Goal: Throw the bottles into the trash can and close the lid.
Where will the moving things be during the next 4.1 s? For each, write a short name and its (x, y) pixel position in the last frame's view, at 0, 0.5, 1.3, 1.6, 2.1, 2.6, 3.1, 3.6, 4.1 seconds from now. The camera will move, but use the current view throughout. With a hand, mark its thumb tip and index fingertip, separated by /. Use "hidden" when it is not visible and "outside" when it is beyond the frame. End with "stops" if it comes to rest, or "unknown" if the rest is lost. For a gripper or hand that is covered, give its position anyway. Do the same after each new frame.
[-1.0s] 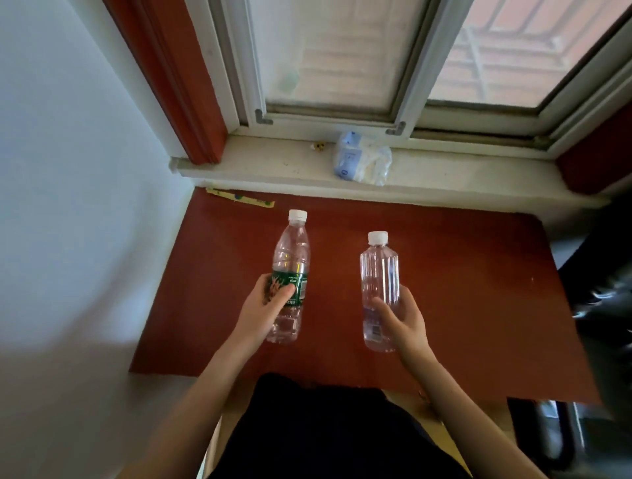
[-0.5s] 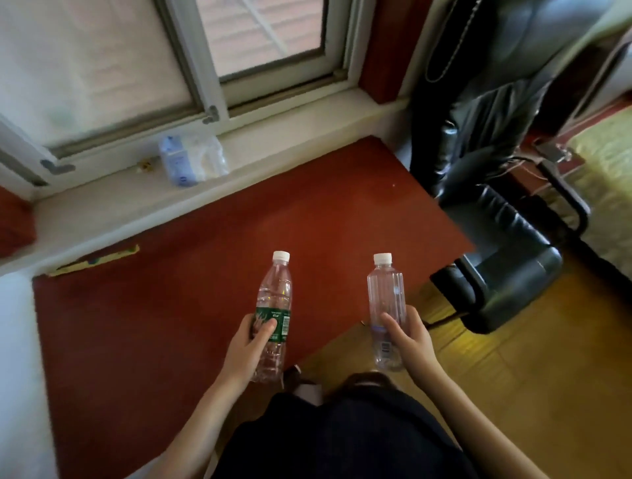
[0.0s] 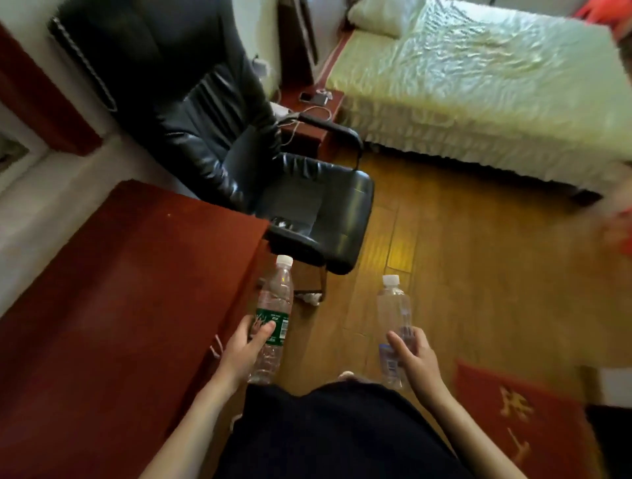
clear plastic bottle with green label: (272, 320) (392, 259) outside outside outside outside outside outside outside
clear ribbed bottle with purple label: (395, 331) (521, 296) outside outside outside outside outside outside outside
left hand: (275, 318)/(265, 313) (393, 259)/(392, 266) outside/(631, 176) outside outside outside outside outside outside
right hand: (387, 333)/(392, 334) (522, 292)/(523, 295) outside outside outside outside outside outside outside

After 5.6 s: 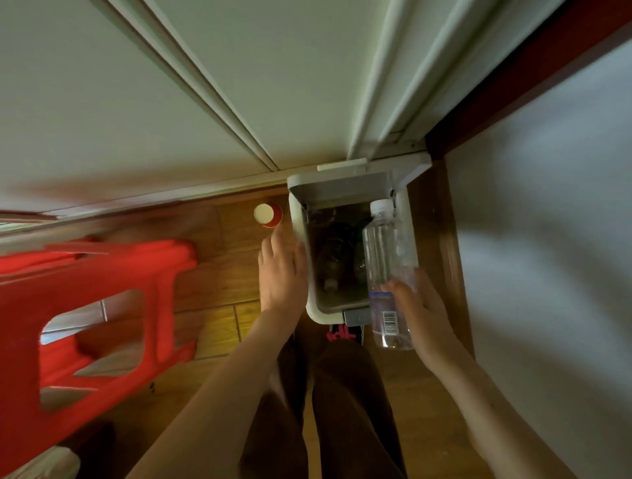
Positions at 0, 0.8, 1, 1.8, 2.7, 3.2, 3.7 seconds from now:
clear ribbed bottle with purple label: (389, 276) (352, 245) (352, 245) (347, 249) hidden hidden hidden
gray trash can lid: (355, 181) (355, 181) (355, 181) (355, 181) (362, 247) (353, 244) (353, 244)
left hand: (297, 241)/(289, 227) (305, 243)/(305, 251) (305, 243)/(306, 252) (306, 242)/(305, 254) (330, 255)/(334, 227) (335, 272)/(332, 238) (333, 271)/(331, 236)
right hand: (387, 282)/(383, 278) (340, 255)/(366, 231) (339, 255)/(366, 233) (412, 239)/(416, 225) (420, 257)/(408, 251) (403, 265)/(402, 252) (397, 269)/(402, 252)

